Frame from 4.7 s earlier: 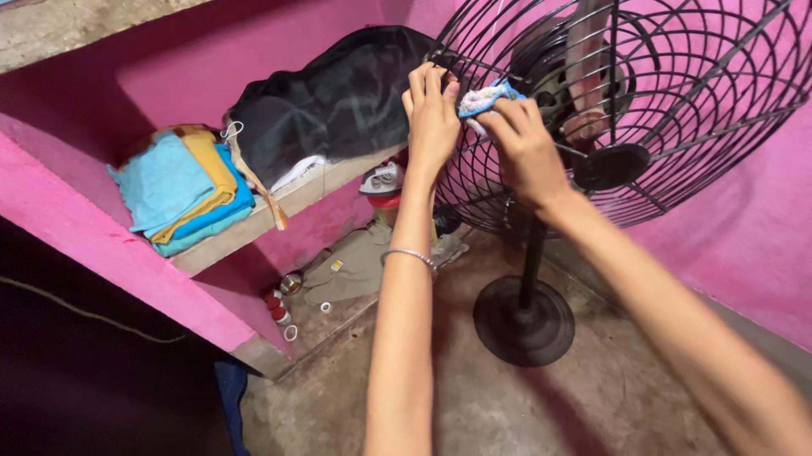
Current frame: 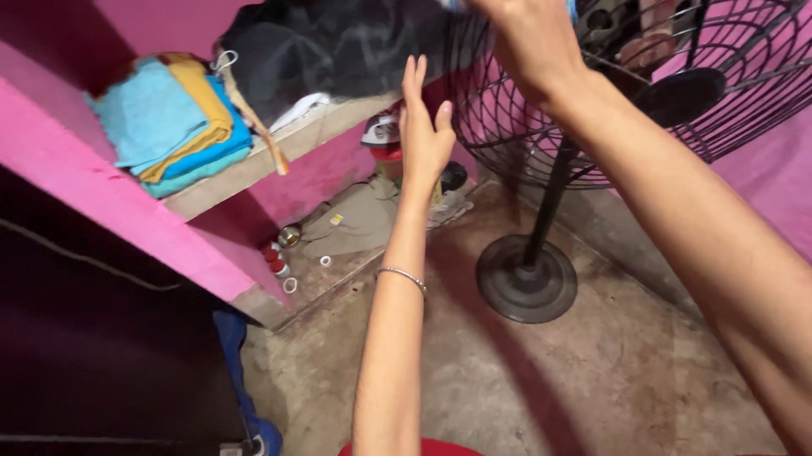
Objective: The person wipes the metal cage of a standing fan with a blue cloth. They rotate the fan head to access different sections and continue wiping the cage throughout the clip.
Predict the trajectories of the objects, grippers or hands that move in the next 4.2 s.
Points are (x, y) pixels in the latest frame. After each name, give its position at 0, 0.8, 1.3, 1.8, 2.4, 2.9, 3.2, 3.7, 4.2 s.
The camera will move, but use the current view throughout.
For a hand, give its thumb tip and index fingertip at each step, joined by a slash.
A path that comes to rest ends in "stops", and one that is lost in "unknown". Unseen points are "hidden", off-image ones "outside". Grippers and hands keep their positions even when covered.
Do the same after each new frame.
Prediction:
blue patterned cloth: hidden (495, 50) (500, 110) (534, 7) (522, 45) (515, 74) (516, 89) (524, 128) (568, 70)
black standing fan with wire cage: (628, 51) (628, 51) (628, 51) (628, 51) (635, 55) (622, 71) (618, 77) (632, 88) (625, 72)
left hand: (445, 106)/(408, 55) (425, 143)/(412, 113) (445, 111)/(440, 78) (445, 61)/(444, 39) (451, 39)/(448, 39) (453, 42)/(448, 48) (472, 50)/(447, 48) (474, 55)/(453, 55) (477, 51)/(445, 35)

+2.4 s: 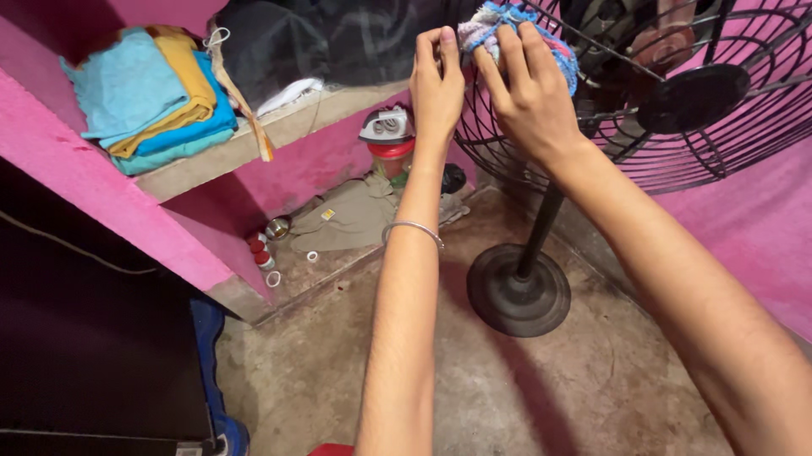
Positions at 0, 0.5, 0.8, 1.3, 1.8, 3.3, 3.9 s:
blue patterned cloth: (520, 41) (513, 72) (513, 89) (519, 131) (568, 69) (549, 120) (598, 82)
black standing fan with wire cage: (641, 51) (626, 67) (621, 75) (635, 88) (629, 70) (642, 49) (659, 32)
left hand: (447, 32)/(445, 34) (449, 36)/(444, 43) (468, 45)/(443, 43) (471, 52)/(449, 51) (475, 48)/(442, 29) (475, 44)/(443, 21) (518, 93)/(495, 84)
right hand: (497, 82)/(489, 46) (486, 106)/(480, 74) (483, 122)/(473, 90) (496, 161)/(484, 134) (540, 98)/(525, 63) (532, 153)/(511, 125) (563, 112)/(554, 73)

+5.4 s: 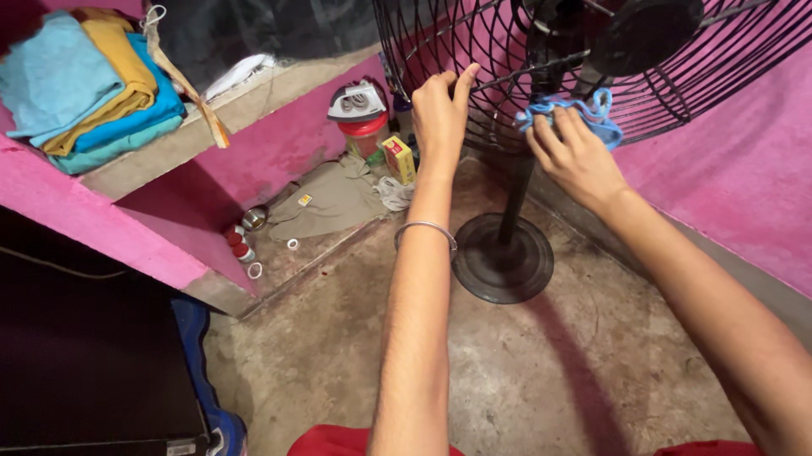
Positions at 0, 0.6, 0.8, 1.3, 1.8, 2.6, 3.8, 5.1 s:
blue patterned cloth: (571, 119) (546, 101) (546, 104) (574, 120) (501, 118) (655, 20) (667, 28) (631, 25)
black standing fan with wire cage: (590, 19) (583, 31) (579, 38) (582, 39) (575, 27) outside outside outside
left hand: (474, 65)/(457, 88) (474, 66)/(457, 93) (474, 68)/(457, 90) (476, 68)/(463, 93) (473, 68)/(461, 90) (468, 66)/(456, 90) (461, 73)/(445, 90) (541, 65)/outside
right hand: (547, 152)/(533, 123) (510, 130)/(501, 98) (513, 132)/(503, 101) (546, 151)/(535, 124) (472, 166)/(469, 157) (618, 101)/(602, 49) (648, 107)/(633, 46) (593, 92)/(571, 58)

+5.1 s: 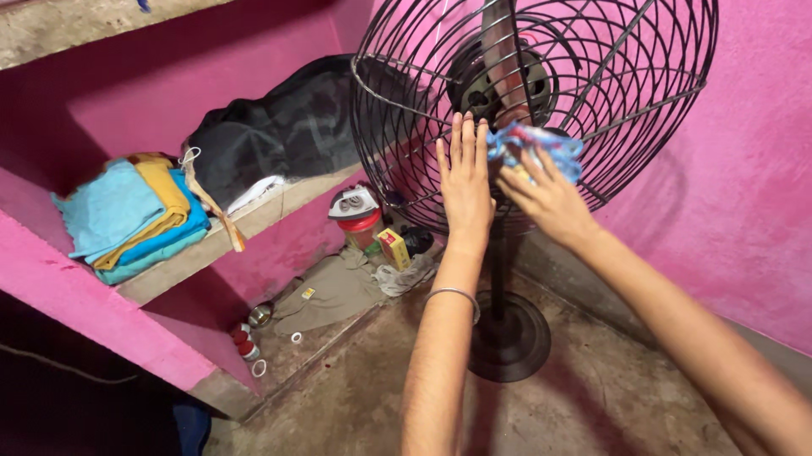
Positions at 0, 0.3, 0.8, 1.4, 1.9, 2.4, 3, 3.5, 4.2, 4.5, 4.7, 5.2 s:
blue patterned cloth: (537, 151) (552, 121) (565, 153) (543, 255) (652, 124) (610, 135) (607, 155) (607, 158) (603, 163) stops
black standing fan with wire cage: (510, 108) (506, 109) (505, 113) (510, 112) (520, 80) stops
left hand: (479, 180)/(479, 121) (480, 191)/(478, 120) (479, 189)/(475, 122) (489, 199)/(479, 131) (507, 72)/(493, 74) outside/(510, 70) (492, 37)/(482, 103) (495, 49)/(499, 124) (501, 57)/(501, 133) stops
right hand: (521, 196)/(500, 174) (542, 163)/(518, 144) (557, 208)/(543, 164) (542, 224)/(538, 227) (652, 65)/(655, 45) outside/(603, 93) (610, 23)/(595, 114) (606, 29)/(596, 118) (602, 40)/(594, 126) stops

